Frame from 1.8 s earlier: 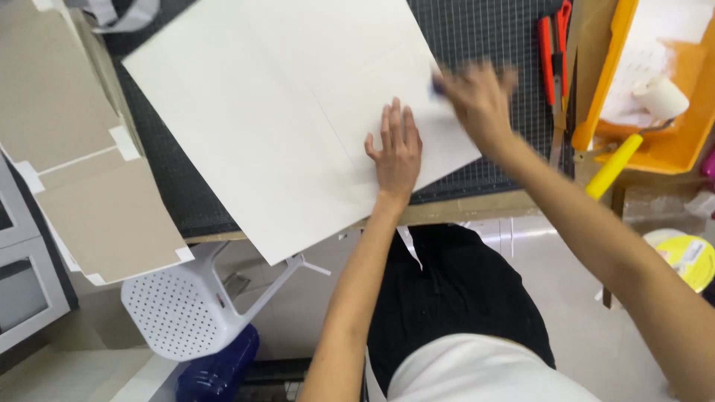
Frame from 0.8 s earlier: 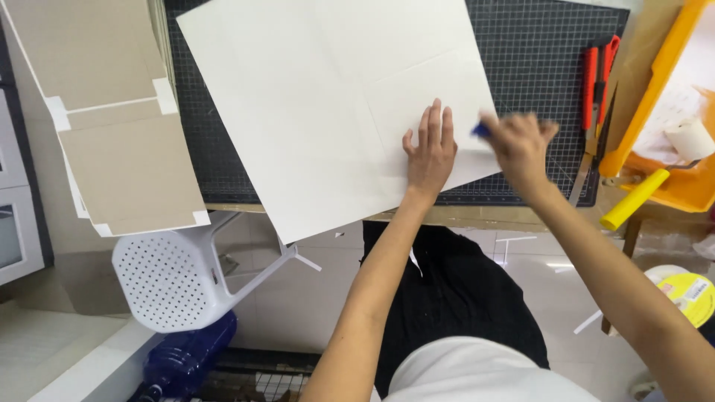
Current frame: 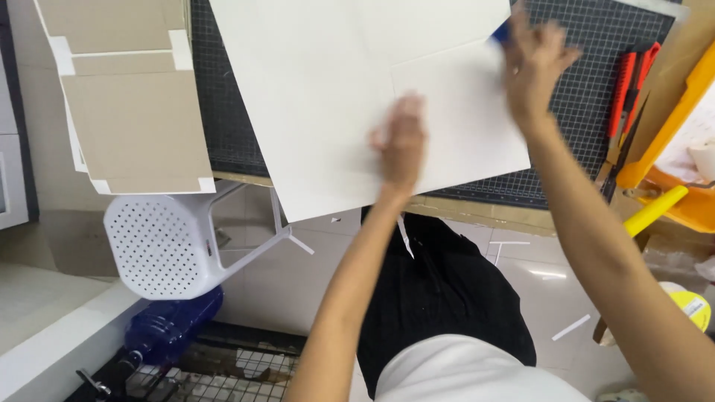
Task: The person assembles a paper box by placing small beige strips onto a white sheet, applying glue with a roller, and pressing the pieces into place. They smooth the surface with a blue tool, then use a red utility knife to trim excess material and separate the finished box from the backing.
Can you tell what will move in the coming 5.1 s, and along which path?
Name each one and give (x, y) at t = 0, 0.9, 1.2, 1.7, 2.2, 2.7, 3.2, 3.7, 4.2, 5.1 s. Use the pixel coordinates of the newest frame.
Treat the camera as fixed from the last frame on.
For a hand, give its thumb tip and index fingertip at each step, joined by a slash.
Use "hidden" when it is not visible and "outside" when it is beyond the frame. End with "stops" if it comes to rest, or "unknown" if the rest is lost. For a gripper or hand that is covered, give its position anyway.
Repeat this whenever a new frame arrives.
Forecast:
large white sheet with beige cardboard panels: (363, 65) (363, 65) (363, 65) (363, 65) (363, 65) (377, 57) (390, 49) (392, 54) (389, 75) (373, 59)
blue squeegee with black edge: (508, 36) (391, 142) (388, 72) (392, 115) (383, 81) (453, 78) (530, 49) (545, 150) (515, 88) outside
left hand: (412, 125)/(413, 99) (358, 116)/(347, 94) (357, 117)/(348, 94) (358, 116)/(350, 96) (357, 120)/(350, 99) (406, 135)/(408, 113) (511, 127)/(509, 93) (513, 128)/(510, 93) (471, 64)/(472, 35) (459, 34)/(451, 1)
right hand: (488, 78)/(479, 59) (413, 141)/(376, 133) (392, 69)/(372, 55) (415, 119)/(381, 99) (394, 75)/(366, 67) (446, 90)/(454, 57) (525, 56)/(545, 20) (538, 155)/(557, 128) (507, 96)/(520, 65) outside

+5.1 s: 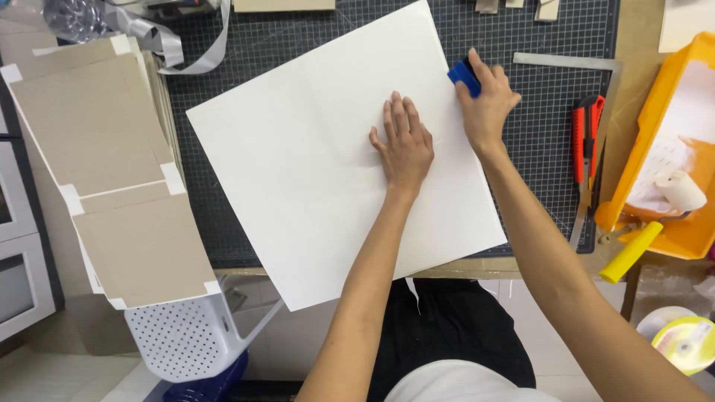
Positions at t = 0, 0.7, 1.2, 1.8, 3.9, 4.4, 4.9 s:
large white sheet with beige cardboard panels: (346, 159) (348, 175) (352, 175) (356, 175) (351, 168) (355, 183) (348, 176)
blue squeegee with black edge: (465, 77) (396, 143) (304, 78) (311, 119) (372, 279) (500, 170) (470, 116)
left hand: (419, 124)/(406, 99) (389, 141)/(390, 141) (305, 92)/(289, 61) (320, 124)/(291, 109) (376, 280)/(350, 269) (504, 187)/(485, 158) (466, 174)/(443, 152)
right hand: (461, 81)/(472, 50) (407, 174)/(410, 144) (388, 162)/(385, 142) (390, 165)/(389, 141) (392, 149)/(399, 129) (508, 161)/(485, 142) (474, 117)/(457, 103)

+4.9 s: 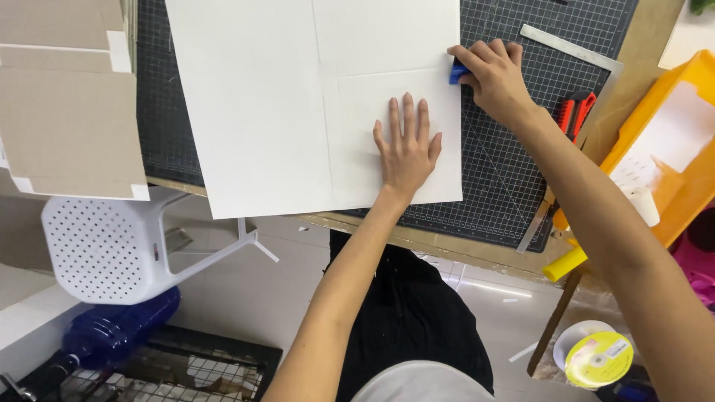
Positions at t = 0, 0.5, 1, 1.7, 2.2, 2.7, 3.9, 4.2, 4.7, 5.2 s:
blue squeegee with black edge: (461, 70) (456, 76) (481, 77) (463, 40) outside hidden (456, 207) (452, 228) (427, 80) (297, 126)
left hand: (442, 131)/(424, 99) (440, 134)/(423, 101) (436, 150)/(418, 119) (429, 166)/(411, 130) (423, 173)/(406, 141) (416, 166)/(409, 139) (426, 143)/(412, 114) (424, 143)/(411, 114) (403, 147)/(403, 126) (285, 129)/(286, 114)
right hand: (464, 74)/(452, 50) (454, 76)/(447, 61) (460, 87)/(450, 74) (462, 38)/(463, 18) outside unknown

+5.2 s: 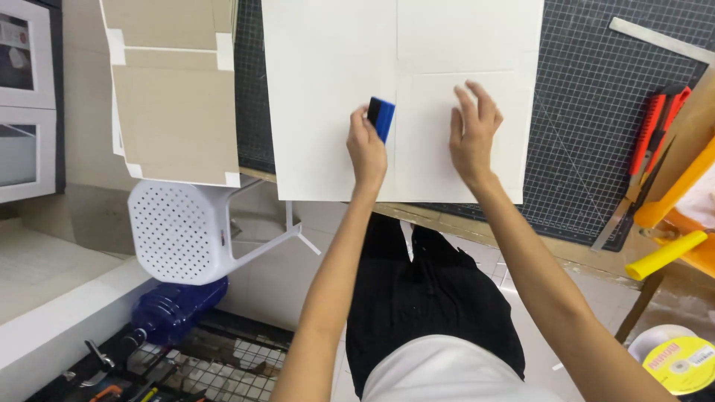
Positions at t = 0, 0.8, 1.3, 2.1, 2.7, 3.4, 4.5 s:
blue squeegee with black edge: (380, 118) (378, 68) (384, 68) outside outside hidden (389, 101)
left hand: (369, 121)/(369, 108) (383, 78)/(396, 64) (392, 74)/(404, 60) outside outside unknown
right hand: (451, 114)/(451, 93) (447, 103)/(449, 83) (445, 105)/(447, 84) (432, 131)/(440, 101) stops

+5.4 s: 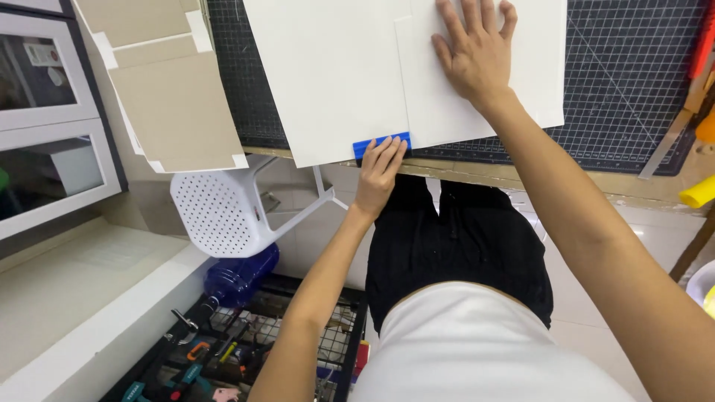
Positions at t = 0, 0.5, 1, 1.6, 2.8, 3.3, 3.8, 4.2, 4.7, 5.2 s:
blue squeegee with black edge: (382, 147) (393, 146) (399, 140) (420, 146) (428, 120) (498, 67) (505, 29) outside outside outside
left hand: (393, 153)/(404, 142) (404, 152)/(414, 143) (401, 149)/(418, 139) (411, 144)/(418, 133) (365, 57)/(359, 25) (365, 55)/(358, 22) (362, 53)/(356, 19) (367, 54)/(356, 18) (363, 51)/(358, 21) (458, 104)/(444, 44)
right hand: (433, 31)/outside (438, 33)/outside (437, 31)/outside (436, 138)/(407, 119) (435, 114)/(421, 111) (502, 67)/(487, 57) (504, 45)/(490, 36) outside outside outside

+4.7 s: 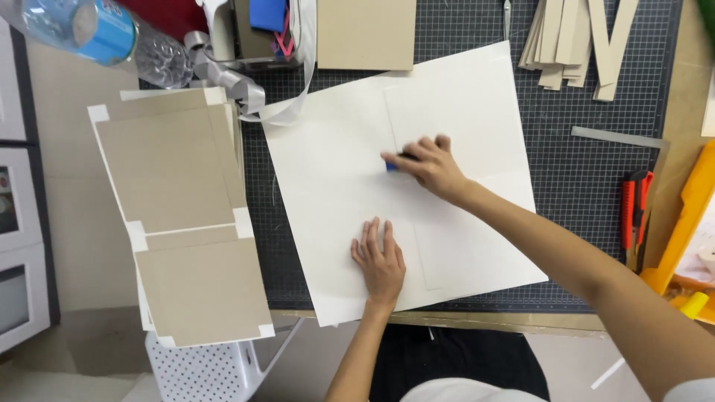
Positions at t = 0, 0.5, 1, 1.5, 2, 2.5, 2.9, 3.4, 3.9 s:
large white sheet with beige cardboard panels: (402, 190) (402, 190) (400, 193) (430, 242) (476, 202) (425, 202) (428, 196) (434, 211) (434, 211)
blue squeegee with black edge: (401, 162) (522, 109) (634, 145) stops
red utility knife: (635, 210) (635, 210) (635, 210) (635, 210) (656, 187) (664, 241) (476, 246) (477, 243) (541, 309)
left hand: (392, 242)/(390, 223) (473, 281)/(457, 238) (467, 336)/(456, 285) (491, 363)/(517, 344) outside/(339, 358) (464, 319)/(477, 313) (469, 260)/(439, 224) (474, 261)/(438, 221) (485, 259)/(435, 220)
right hand: (412, 150)/(384, 143) (508, 120)/(525, 94) (520, 251)/(531, 252) (614, 274)/(591, 251) (622, 219)/(619, 201) (649, 241)/(639, 235) (479, 255)/(467, 230) (474, 249)/(456, 232) (546, 314)/(522, 291)

